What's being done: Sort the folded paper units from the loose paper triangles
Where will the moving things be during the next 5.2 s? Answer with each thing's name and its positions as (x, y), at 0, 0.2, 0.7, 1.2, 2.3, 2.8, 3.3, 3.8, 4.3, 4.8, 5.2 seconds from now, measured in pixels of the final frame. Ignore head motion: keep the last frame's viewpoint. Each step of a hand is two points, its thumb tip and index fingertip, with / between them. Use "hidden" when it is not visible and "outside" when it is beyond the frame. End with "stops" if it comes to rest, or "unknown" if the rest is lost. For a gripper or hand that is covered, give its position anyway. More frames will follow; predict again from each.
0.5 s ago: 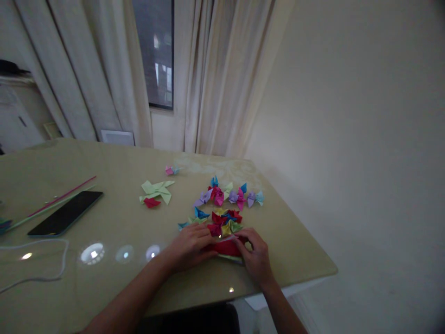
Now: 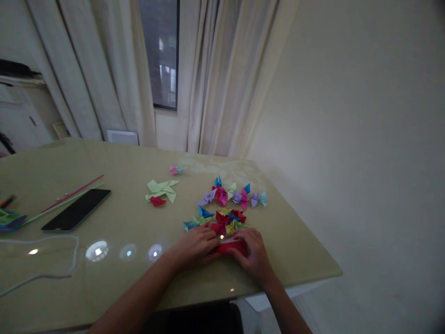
red folded paper unit: (157, 201) (157, 201) (158, 199) (207, 213) (257, 222) stops
pale green folded paper pinwheel: (163, 189) (163, 189) (163, 189) (163, 189) (198, 195) (225, 160) (235, 178) (239, 179) stops
light blue folded paper unit: (180, 171) (180, 171) (180, 171) (180, 171) (180, 171) (180, 171) (180, 171) (178, 179) (177, 191) (188, 195) (192, 186)
pink folded paper unit: (174, 171) (174, 171) (174, 171) (174, 171) (174, 171) (174, 171) (174, 171) (172, 181) (170, 196) (181, 192) (180, 198)
left hand: (219, 253)/(216, 248) (221, 252)/(215, 247) (158, 201)/(159, 196) (199, 219)/(203, 216) (181, 202)/(181, 203) (176, 199)/(172, 187) (182, 178)/(180, 167) (179, 181)/(178, 182) (173, 196)/(174, 189) (182, 198)/(183, 189) (179, 197)/(180, 187)
right hand: (228, 246)/(233, 239) (224, 250)/(228, 243) (231, 243)/(233, 236) (220, 224)/(219, 217) (220, 205)/(220, 192) (229, 165)/(224, 164) (236, 173)/(235, 174) (218, 181)/(216, 181) (190, 194)/(190, 186) (187, 195)/(186, 193) (197, 183)/(193, 185)

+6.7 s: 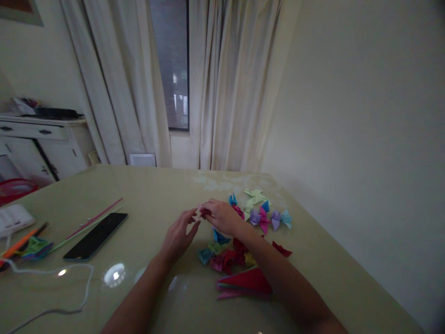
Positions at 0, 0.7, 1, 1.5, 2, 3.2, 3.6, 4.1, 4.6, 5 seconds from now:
pink folded paper unit: (199, 215) (197, 218) (195, 218) (194, 217) (193, 221) (198, 218) (197, 225) (198, 219) (195, 216) (198, 214)
left hand: (198, 223)/(198, 211) (195, 222)/(196, 216) (194, 220)/(196, 215) (200, 223)/(194, 209) (195, 225)/(196, 213) (203, 226)/(199, 214) (203, 228)/(201, 221) (198, 222)/(202, 219) (198, 217)/(198, 216) (198, 216)/(200, 221)

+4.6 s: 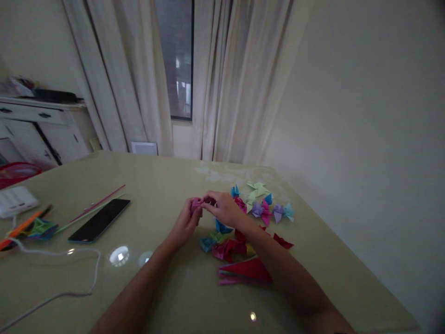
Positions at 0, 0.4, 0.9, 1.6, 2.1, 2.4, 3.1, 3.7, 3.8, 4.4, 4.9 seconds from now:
pink folded paper unit: (197, 205) (201, 204) (205, 203) (205, 204) (205, 202) (206, 198) (210, 206) (209, 206) (207, 208) (220, 192) (223, 198)
left hand: (201, 206)/(201, 206) (201, 206)/(203, 211) (205, 209)/(205, 214) (206, 210)/(207, 212) (204, 208)/(205, 206) (202, 206)/(201, 200) (205, 214)/(205, 206) (208, 217)/(202, 208) (208, 217)/(201, 205) (202, 212)/(200, 206) (204, 215)/(203, 210)
right hand: (200, 205)/(200, 204) (203, 202)/(204, 202) (203, 204)/(203, 206) (203, 204)/(204, 205) (206, 196)/(205, 199) (209, 195)/(207, 196) (209, 199)/(207, 202) (206, 201)/(204, 203) (207, 201)/(205, 203) (222, 189)/(218, 191) (225, 194)/(223, 195)

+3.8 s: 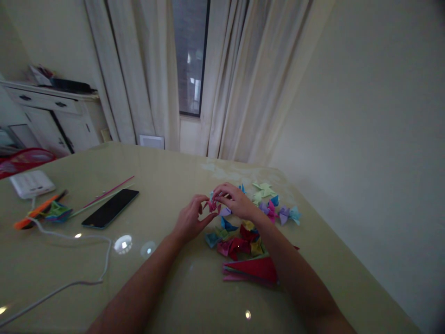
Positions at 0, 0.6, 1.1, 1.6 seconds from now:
pink folded paper unit: (214, 204) (227, 189) (229, 196) (229, 196)
left hand: (215, 214)/(209, 201) (209, 208)/(207, 202) (210, 212)/(209, 206) (211, 214)/(206, 221)
right hand: (215, 198)/(213, 199) (229, 187)/(226, 188) (232, 192)/(229, 193) (269, 187)/(265, 191)

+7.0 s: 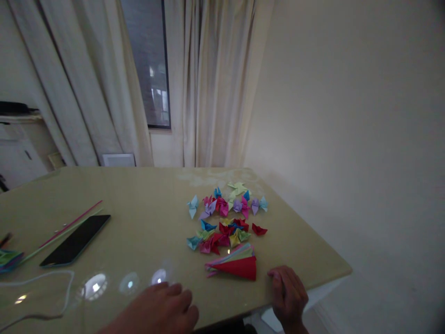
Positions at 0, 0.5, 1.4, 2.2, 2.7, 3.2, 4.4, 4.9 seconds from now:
stack of colored paper triangles: (235, 265) (247, 258) (248, 251) (233, 210) (193, 202) (203, 205) (191, 204) (188, 205)
pink paper triangle: hidden hidden hidden hidden hidden hidden (209, 205) (244, 206)
left hand: (189, 328)/(191, 317) (236, 257)/(239, 249) (235, 254)/(237, 249) (233, 220)/(234, 210) (209, 205)/(208, 210) (217, 209)/(216, 215) (210, 206)/(209, 208) (200, 204)/(200, 210)
right hand: (277, 273)/(271, 277) (278, 276)/(270, 279) (277, 274)/(270, 278) (260, 239)/(261, 252) (231, 197)/(231, 204) (222, 205)/(219, 206) (224, 205)/(220, 202) (254, 188)/(254, 189)

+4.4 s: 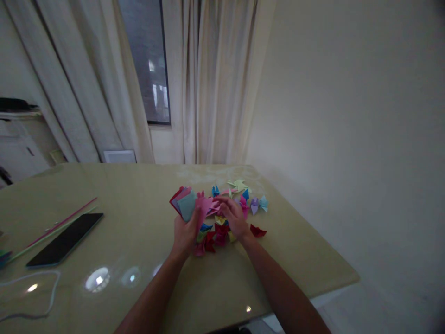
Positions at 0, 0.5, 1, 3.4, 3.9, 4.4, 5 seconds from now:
stack of colored paper triangles: (184, 204) (182, 205) (184, 203) hidden (197, 209) (193, 203) (199, 204)
pink paper triangle: (204, 205) (242, 205) hidden hidden hidden hidden hidden
pink paper triangle: hidden hidden hidden (230, 194) (237, 201) stops
lavender paper triangle: hidden hidden hidden hidden (211, 211) (222, 203) (234, 192)
pale green paper triangle: hidden hidden hidden hidden (196, 214) (195, 206) (246, 198)
left hand: (204, 207)/(203, 208) (194, 203)/(195, 209) (187, 204)/(198, 211) unknown
right hand: (219, 205)/(216, 201) (253, 187)/(253, 188) (223, 201)/(221, 203) (235, 195)/(234, 197) (212, 213)/(211, 212) unknown

